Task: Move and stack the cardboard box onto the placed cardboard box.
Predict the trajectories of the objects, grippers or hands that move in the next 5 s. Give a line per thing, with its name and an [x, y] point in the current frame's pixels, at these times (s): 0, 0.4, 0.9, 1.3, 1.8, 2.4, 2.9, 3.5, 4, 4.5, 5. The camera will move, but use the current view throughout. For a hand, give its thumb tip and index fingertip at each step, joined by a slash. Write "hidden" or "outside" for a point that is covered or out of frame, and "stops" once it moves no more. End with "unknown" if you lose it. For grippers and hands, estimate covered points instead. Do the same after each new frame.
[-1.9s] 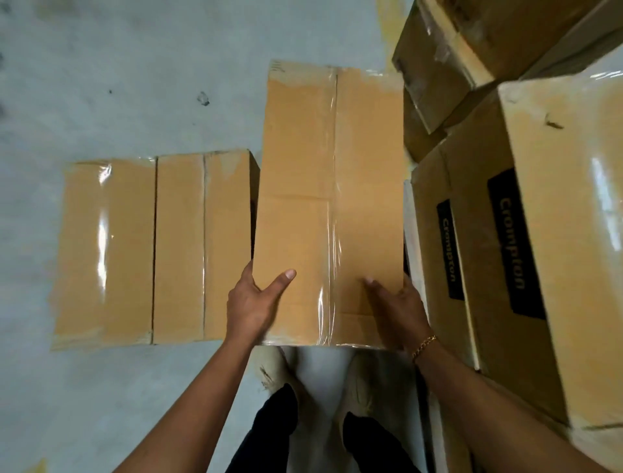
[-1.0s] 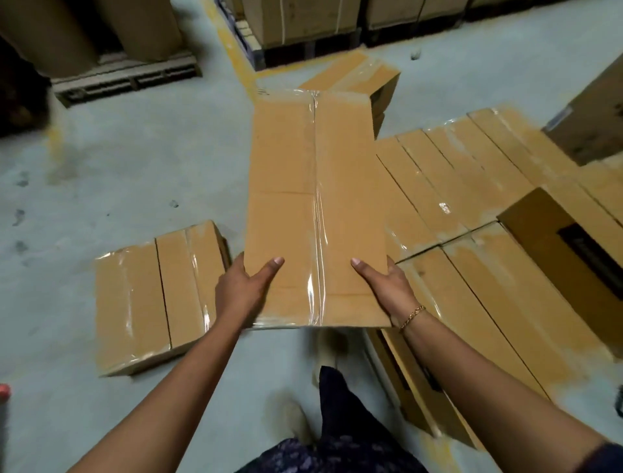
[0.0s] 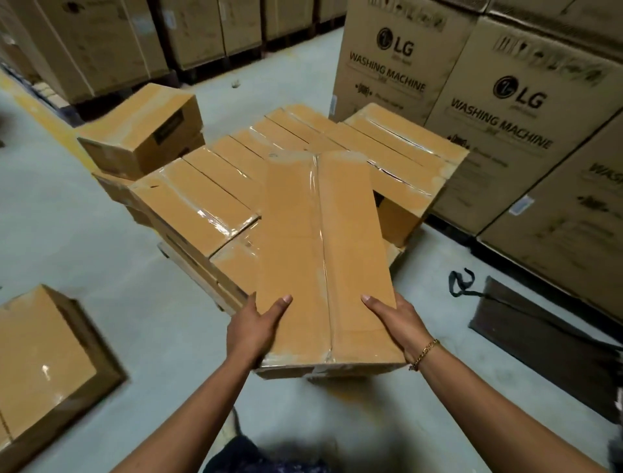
taped brown cardboard box: [323, 254] [338, 256] [329, 240] [320, 233] [323, 243] [317, 248] [314, 241] [311, 234] [313, 236] [320, 222] [320, 222]
left hand: [289, 290]/[262, 288] [323, 274]/[294, 279] [326, 242]/[302, 257] [353, 227]/[328, 252] [362, 239]/[345, 252] [342, 226]/[330, 235] [343, 221]/[330, 232] [338, 217]/[327, 224] [340, 220]/[328, 227] [338, 214]/[311, 226] [289, 259]/[259, 272]
right hand: [364, 295]/[371, 291] [386, 272]/[390, 272] [379, 232]/[381, 231] [382, 202]/[379, 207] [385, 216]/[381, 215] [402, 229]/[402, 242] [404, 216]/[404, 227] [397, 215]/[399, 223] [400, 218]/[401, 230] [407, 215]/[419, 229] [349, 232]/[343, 228]

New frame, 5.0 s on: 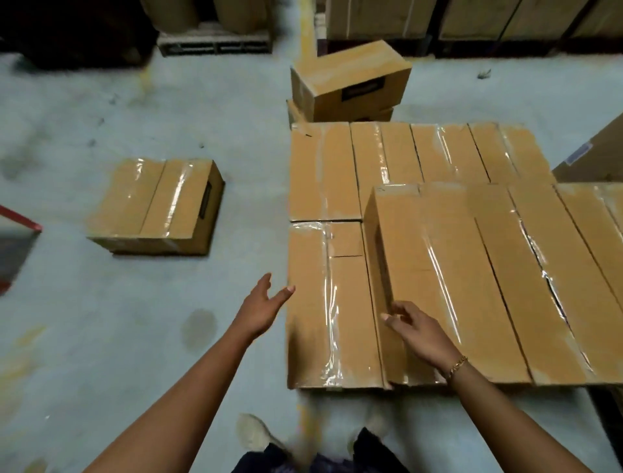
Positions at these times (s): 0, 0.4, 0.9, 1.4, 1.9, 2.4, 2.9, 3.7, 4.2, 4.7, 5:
taped brown cardboard box: [179, 203] [179, 203] [179, 203] [179, 203] [179, 203] [187, 203] [188, 203] [167, 143] [155, 125] [162, 170] [197, 216]
left hand: [292, 284]/[268, 270] [105, 301]/[102, 296] [75, 245]/[77, 252] [98, 187]/[100, 195] [136, 196]/[134, 199] [154, 211]/[143, 208] [161, 206]/[154, 207] [118, 143]/[113, 148] [76, 112]/[86, 119] [74, 148]/[96, 151] [109, 192]/[134, 191]
right hand: [382, 316]/[390, 304] [219, 300]/[232, 290] [169, 220]/[187, 224] [150, 178]/[166, 188] [169, 200]/[186, 204] [191, 212]/[208, 214] [192, 210]/[202, 214] [165, 151]/[182, 155] [131, 133]/[156, 142] [118, 190]/[141, 197] [150, 247]/[177, 257]

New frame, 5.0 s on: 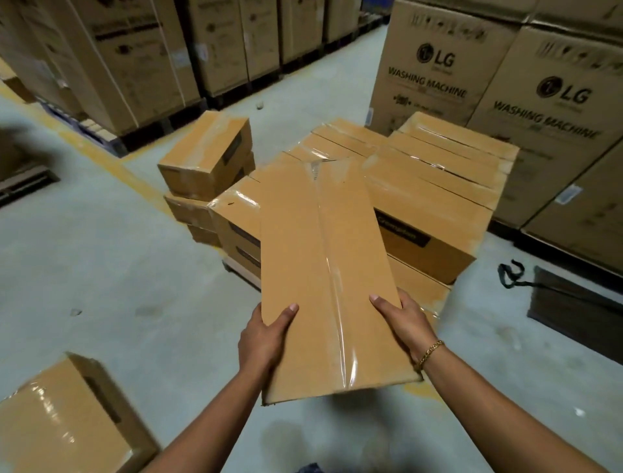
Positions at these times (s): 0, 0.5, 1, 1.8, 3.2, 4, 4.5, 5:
taped brown cardboard box: [329, 273] [389, 273] [376, 262] [375, 269] [369, 273] [365, 274] stops
left hand: [292, 300]/[274, 300] [383, 294]/[359, 300] [388, 269]/[364, 286] [405, 284]/[388, 299] [383, 256]/[360, 286] [380, 260]/[363, 283] [378, 265]/[363, 281] [379, 257]/[356, 282]
right hand: [371, 294]/[378, 290] [445, 273]/[443, 269] [424, 244]/[424, 243] [434, 246]/[426, 250] [460, 264]/[461, 274] [459, 262]/[464, 273] [462, 264]/[463, 269] [454, 263]/[458, 274]

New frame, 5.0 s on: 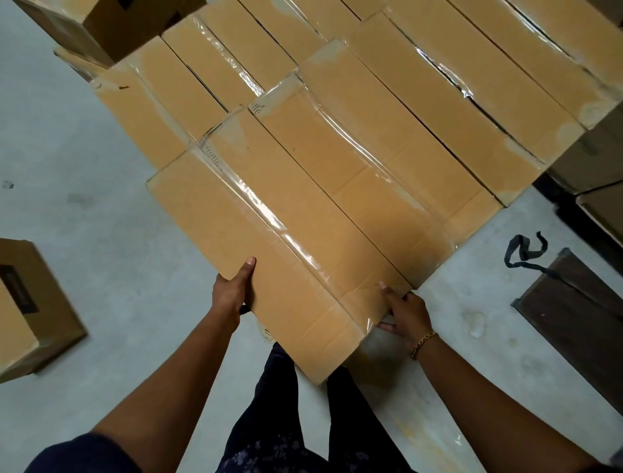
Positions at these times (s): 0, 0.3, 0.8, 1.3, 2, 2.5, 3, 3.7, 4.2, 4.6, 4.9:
taped brown cardboard box: [280, 237] [281, 237] [281, 240] [303, 258] stops
taped brown cardboard box: [27, 307] [27, 307] [27, 307] [27, 307] [27, 307] [27, 307] [27, 307] [23, 297] outside outside outside
left hand: [253, 255]/[231, 271] [253, 258]/[233, 273] [250, 264]/[231, 276] [150, 296]/[127, 288] outside outside outside outside outside outside outside
right hand: [379, 284]/[389, 292] [380, 285]/[389, 295] [392, 294]/[393, 304] [331, 269]/[341, 250] outside outside outside outside/[16, 303] outside outside outside

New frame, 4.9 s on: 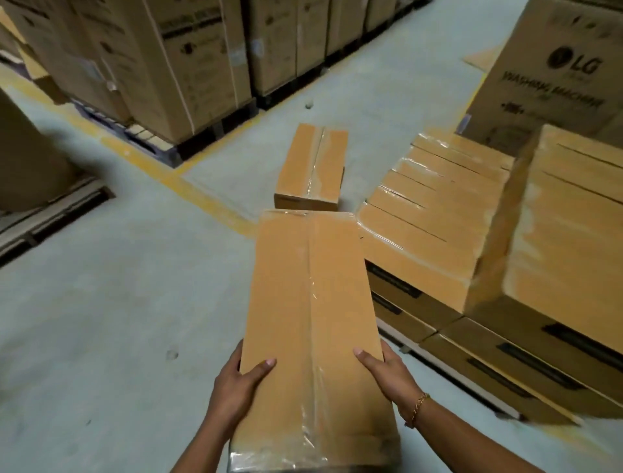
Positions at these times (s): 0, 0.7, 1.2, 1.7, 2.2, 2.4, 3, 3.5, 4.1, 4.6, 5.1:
taped brown cardboard box: [311, 332] [373, 247] [387, 243] [391, 235] [396, 239] [403, 242] [407, 250] [404, 253] [403, 253] [403, 256] [405, 261]
left hand: [273, 359]/[259, 341] [341, 215]/[342, 204] [372, 195]/[376, 195] [389, 178]/[396, 183] [400, 176]/[410, 188] [403, 183]/[416, 189] [398, 191]/[412, 196] [413, 191]/[414, 199] stops
right hand: [358, 348]/[362, 338] [388, 263]/[395, 271] [394, 246]/[399, 258] [383, 223]/[386, 239] [384, 220]/[388, 238] [389, 223]/[394, 238] [387, 223]/[392, 241] [396, 224]/[400, 248] [397, 226]/[401, 247] [399, 226]/[404, 246] [400, 222]/[404, 246]

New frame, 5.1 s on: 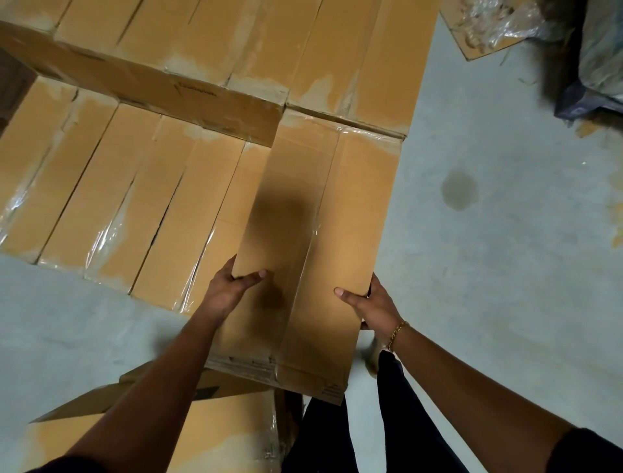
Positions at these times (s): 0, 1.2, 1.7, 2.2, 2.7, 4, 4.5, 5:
cardboard box with wide tape: [185, 434] [185, 434] [185, 434] [181, 429] [177, 445] outside outside [73, 311]
left hand: [266, 273]/[253, 259] outside outside outside outside outside outside outside
right hand: [334, 290]/[353, 271] [359, 399]/[342, 314] outside/[246, 466] [205, 443]/[213, 391] [207, 464]/[204, 435] outside outside outside/[17, 440]

